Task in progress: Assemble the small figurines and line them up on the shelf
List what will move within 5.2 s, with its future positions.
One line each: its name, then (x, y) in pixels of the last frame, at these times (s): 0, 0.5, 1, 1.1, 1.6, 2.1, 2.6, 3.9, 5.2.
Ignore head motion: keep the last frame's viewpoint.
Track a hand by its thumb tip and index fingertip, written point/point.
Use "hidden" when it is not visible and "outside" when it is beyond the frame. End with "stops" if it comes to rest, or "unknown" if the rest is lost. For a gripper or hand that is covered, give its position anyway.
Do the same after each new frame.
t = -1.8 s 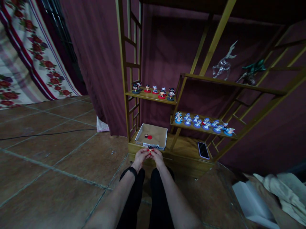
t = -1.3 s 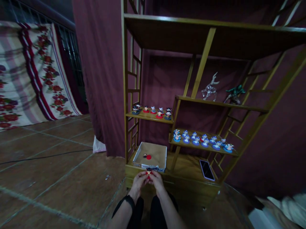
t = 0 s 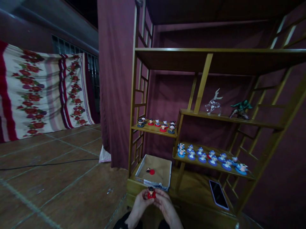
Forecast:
black-haired figurine on red base: (151, 193) (146, 159) (151, 160) (151, 170) (157, 192) (157, 193) (157, 195) (155, 195) (154, 195)
left hand: (155, 200)/(152, 194) (150, 163)/(147, 159) (154, 165)/(150, 159) (155, 176)/(151, 170) (155, 200)/(157, 190) (152, 198)/(156, 189) (151, 199)/(156, 191) (152, 201)/(156, 192) (155, 197)/(155, 195)

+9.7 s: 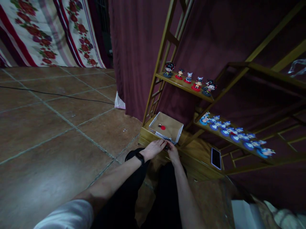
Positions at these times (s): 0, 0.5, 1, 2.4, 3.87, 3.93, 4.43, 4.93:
black-haired figurine on red base: (167, 146) (163, 142) (175, 94) (186, 78) stops
small black-haired figurine body: (160, 126) (160, 126) (160, 126) (160, 126) (165, 125) (165, 125) (175, 130) (176, 129)
left hand: (162, 147)/(168, 142) (164, 148)/(166, 142) (181, 102)/(178, 96) (190, 84)/(185, 72) unknown
right hand: (166, 149)/(165, 140) (165, 144)/(162, 142) (172, 143)/(167, 140) (172, 144)/(167, 141) (170, 134)/(169, 131) (171, 132)/(170, 130) (174, 130)/(174, 129) (176, 128)/(176, 128)

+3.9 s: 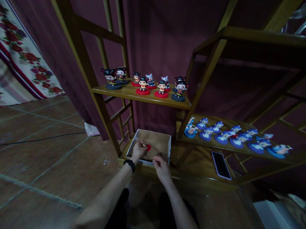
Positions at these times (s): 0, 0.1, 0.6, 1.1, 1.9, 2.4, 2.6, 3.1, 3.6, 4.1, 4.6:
small black-haired figurine body: (147, 149) (147, 149) (161, 153) (161, 152) (155, 161) (151, 162) (152, 161) (152, 164) (151, 159) stops
round red figurine base: (148, 147) (148, 147) (148, 147) (150, 147) (151, 160) (150, 160) (150, 161) (151, 164) (150, 163) (151, 164) (148, 160)
right hand: (155, 161)/(152, 158) (155, 159)/(153, 155) (158, 154)/(159, 151) (160, 152)/(161, 150) (155, 161)/(155, 156) (153, 161)/(151, 157) (153, 161)/(152, 156) (153, 164)/(149, 159) (151, 163)/(151, 160) (152, 163)/(152, 161) (152, 163)/(153, 162)

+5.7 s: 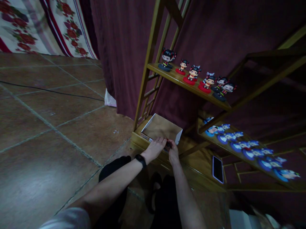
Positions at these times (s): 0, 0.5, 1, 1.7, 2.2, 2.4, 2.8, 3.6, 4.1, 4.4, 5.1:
small black-haired figurine body: (169, 145) (169, 145) (168, 146) (163, 141) (164, 141) (164, 141) (164, 141) (164, 141) (164, 141) (165, 141) (167, 142)
round red figurine base: hidden hidden hidden (161, 146) (162, 146) (162, 146) (162, 146) (162, 146) (163, 146) (162, 145) (162, 139)

